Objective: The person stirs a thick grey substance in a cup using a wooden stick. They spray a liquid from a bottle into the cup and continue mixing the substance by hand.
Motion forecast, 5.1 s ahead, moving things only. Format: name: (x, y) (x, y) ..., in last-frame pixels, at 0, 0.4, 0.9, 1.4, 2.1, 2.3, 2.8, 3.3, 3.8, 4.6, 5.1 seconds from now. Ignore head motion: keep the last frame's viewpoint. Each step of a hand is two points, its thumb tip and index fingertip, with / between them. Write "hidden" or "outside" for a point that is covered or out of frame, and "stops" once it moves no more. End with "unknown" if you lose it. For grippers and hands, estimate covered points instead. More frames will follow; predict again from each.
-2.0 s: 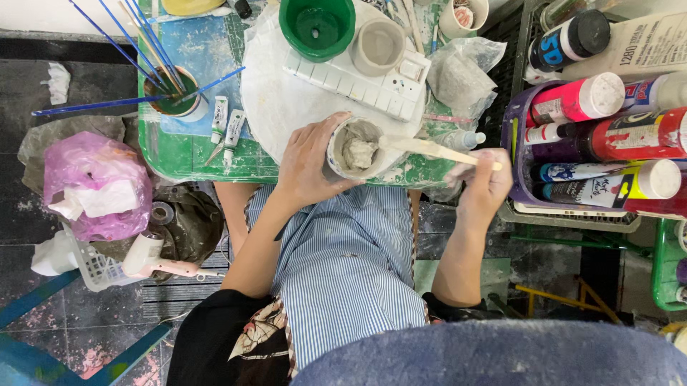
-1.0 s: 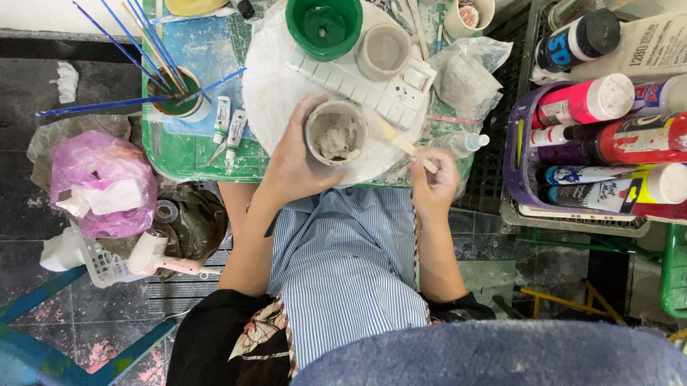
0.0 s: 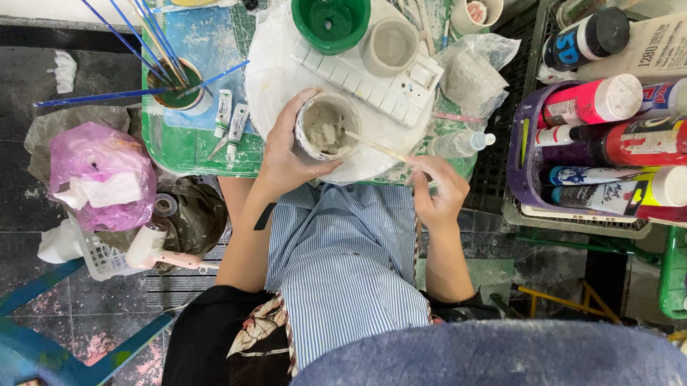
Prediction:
patterned cup of grey paste: (327, 127) (330, 125) (331, 123) (336, 120) (347, 132) (349, 132) (345, 132) (340, 134) (333, 134) (339, 132) (343, 136)
wooden stirring stick: (386, 151) (388, 159) (395, 155) (366, 157) (404, 140) (405, 152) (394, 175) (409, 154) (399, 152) (384, 148) (401, 154)
left hand: (338, 162)/(311, 91) (347, 155)/(310, 94) (353, 157)/(305, 93) (357, 156)/(302, 98) (357, 165)/(331, 106) (356, 167)/(335, 107) (360, 164)/(324, 115) (360, 160)/(316, 115) (356, 161)/(306, 111) (362, 165)/(295, 98) (364, 169)/(303, 103)
right hand: (416, 165)/(413, 159) (410, 177)/(407, 165) (412, 170)/(409, 158) (389, 185)/(387, 170) (433, 155)/(430, 147) (430, 160)/(423, 151) (428, 183)/(418, 174) (429, 172)/(429, 159) (413, 167)/(413, 159) (394, 175)/(395, 168) (414, 177)/(415, 169)

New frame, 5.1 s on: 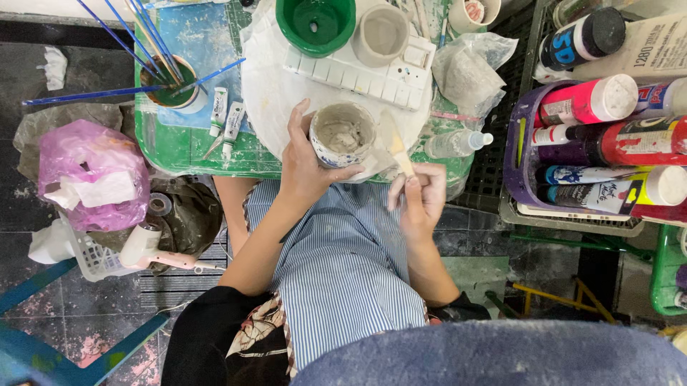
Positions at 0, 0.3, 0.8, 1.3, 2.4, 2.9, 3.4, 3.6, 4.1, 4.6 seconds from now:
patterned cup of grey paste: (341, 135) (351, 141) (352, 146) (352, 145) (352, 152) (343, 154) (343, 153) (340, 152) (335, 153) (342, 154)
wooden stirring stick: (399, 153) (433, 169) (382, 152) (413, 163) (426, 155) (415, 154) (434, 153) (394, 160) (427, 164) (415, 155)
left hand: (363, 169)/(301, 102) (366, 179)/(324, 111) (363, 180)/(326, 111) (360, 180)/(329, 107) (351, 188)/(343, 114) (340, 189)/(336, 119) (341, 189)/(339, 117) (340, 188)/(336, 114) (334, 187)/(331, 115) (338, 191)/(341, 117)
right hand: (413, 177)/(414, 168) (430, 185)/(442, 171) (408, 174)/(408, 167) (445, 182)/(442, 175) (460, 143)/(454, 146) (446, 149)/(441, 146) (464, 158)/(451, 159) (426, 160)/(419, 161) (457, 168)/(450, 169) (432, 160)/(431, 158)

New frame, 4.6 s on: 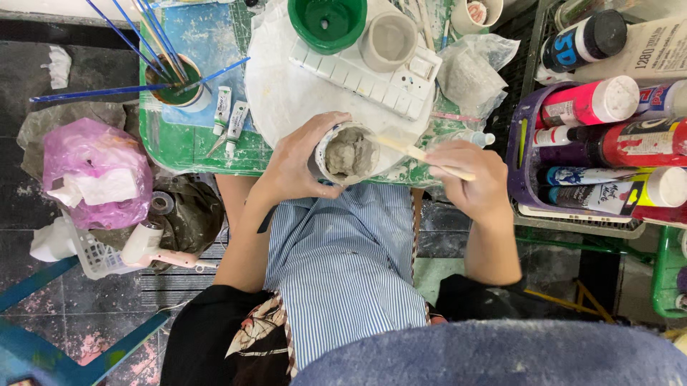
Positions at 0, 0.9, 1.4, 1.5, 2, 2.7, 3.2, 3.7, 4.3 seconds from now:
patterned cup of grey paste: (346, 153) (345, 152) (340, 146) (334, 143) (328, 142) (337, 144) (340, 142) (349, 150) (354, 152)
wooden stirring stick: (419, 154) (412, 175) (434, 151) (425, 151) (396, 149) (416, 159) (402, 179) (410, 165) (403, 175)
left hand: (341, 190)/(345, 116) (344, 186)/(342, 119) (343, 181)/(332, 111) (335, 180)/(324, 106) (331, 178)/(319, 106) (345, 179)/(324, 107) (349, 174)/(327, 106) (353, 183)/(340, 119) (356, 182)/(351, 125)
right hand: (435, 160)/(435, 157) (431, 173)/(428, 171) (467, 159)/(459, 156) (455, 155)/(445, 152) (432, 158)/(421, 151) (444, 172)/(439, 162) (429, 187)/(423, 179) (421, 174)/(423, 170) (426, 165)/(415, 170)

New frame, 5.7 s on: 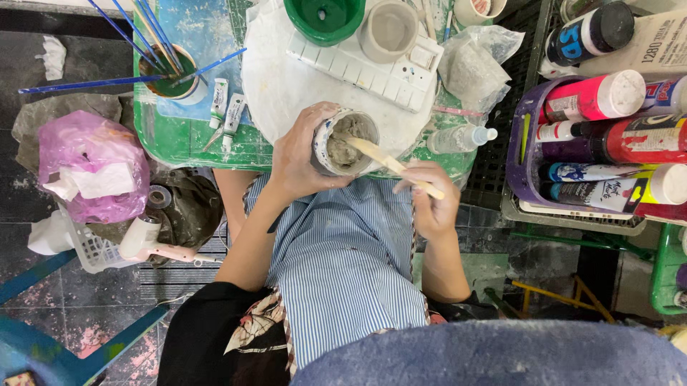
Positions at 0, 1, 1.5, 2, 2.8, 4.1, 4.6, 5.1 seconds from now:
wooden stirring stick: (394, 165) (419, 156) (419, 161) (377, 150) (411, 155) (378, 154) (404, 141) (429, 143)
left hand: (352, 175)/(334, 109) (362, 172)/(336, 113) (368, 177)/(329, 103) (362, 178)/(335, 107) (365, 174)/(336, 106) (346, 182)/(341, 111) (353, 179)/(336, 104) (351, 177)/(334, 104)
right hand: (418, 184)/(411, 173) (431, 158)/(433, 155) (433, 179)/(422, 165) (392, 173)/(390, 163) (421, 165)/(416, 161) (392, 155)/(381, 161) (437, 135)/(427, 140) (463, 142)/(451, 143)

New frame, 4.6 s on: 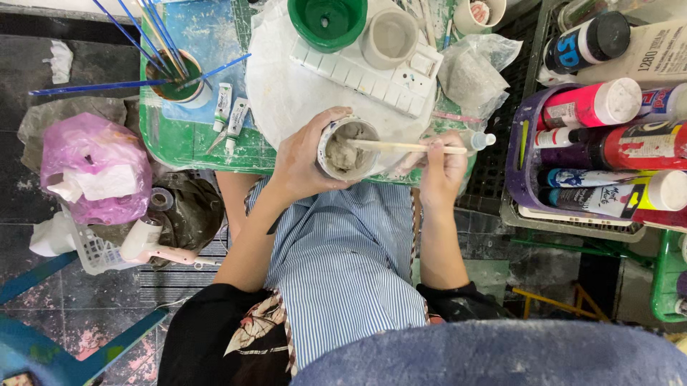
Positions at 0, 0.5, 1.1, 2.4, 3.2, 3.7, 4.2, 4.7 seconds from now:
patterned cup of grey paste: (348, 149) (345, 148) (340, 143) (337, 142) (334, 148) (335, 150) (348, 161) (353, 160)
wooden stirring stick: (406, 147) (431, 149) (391, 148) (425, 148) (390, 153) (411, 149) (401, 160) (401, 172)
left hand: (356, 183)/(340, 110) (354, 182)/(338, 110) (356, 177)/(330, 107) (346, 175)/(330, 105) (339, 185)/(327, 112) (345, 185)/(329, 113) (355, 192)/(353, 126) (357, 188)/(355, 126)
right hand: (438, 141)/(429, 146) (463, 148)/(452, 148) (413, 156)/(414, 155) (452, 153)/(439, 152) (420, 159)/(408, 159) (437, 149)/(429, 152) (391, 177)/(403, 157) (404, 168)/(408, 167)

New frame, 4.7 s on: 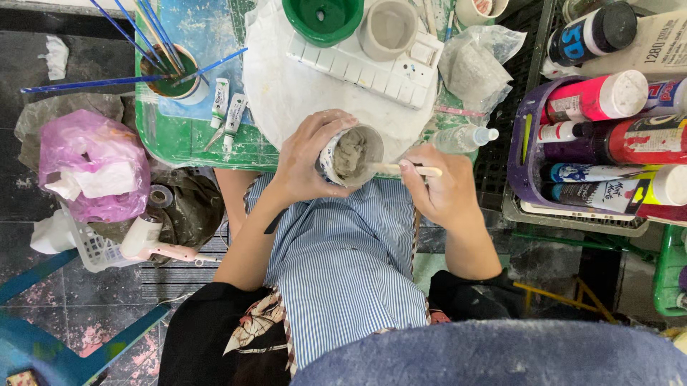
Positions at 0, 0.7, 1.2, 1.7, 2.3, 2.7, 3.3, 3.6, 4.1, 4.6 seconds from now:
patterned cup of grey paste: (350, 155) (350, 153) (356, 160) (359, 157) (356, 156) (352, 153) (346, 141) (342, 135) stops
wooden stirring stick: (399, 168) (429, 158) (410, 168) (407, 170) (419, 160) (373, 183) (401, 149) (390, 114) (374, 102) (374, 102)
small clear spray bottle: (463, 138) (463, 138) (463, 138) (463, 138) (463, 138) (463, 138) (463, 138) (463, 138) (467, 135) (391, 171)
left hand: (354, 184)/(352, 120) (352, 187)/(351, 119) (354, 191)/(356, 124) (355, 190)/(358, 123) (359, 188)/(353, 123) (353, 190)/(347, 118) (359, 172)/(333, 103) (358, 166)/(326, 98) (355, 170)/(313, 89) (362, 181)/(318, 98)
right hand: (402, 164)/(406, 163) (449, 152)/(444, 150) (403, 185)/(410, 170) (415, 158)/(414, 163) (449, 157)/(438, 158) (372, 205)/(380, 194) (413, 139)/(408, 144) (401, 127)/(419, 103) (438, 135)/(499, 131) (383, 177)/(376, 138)

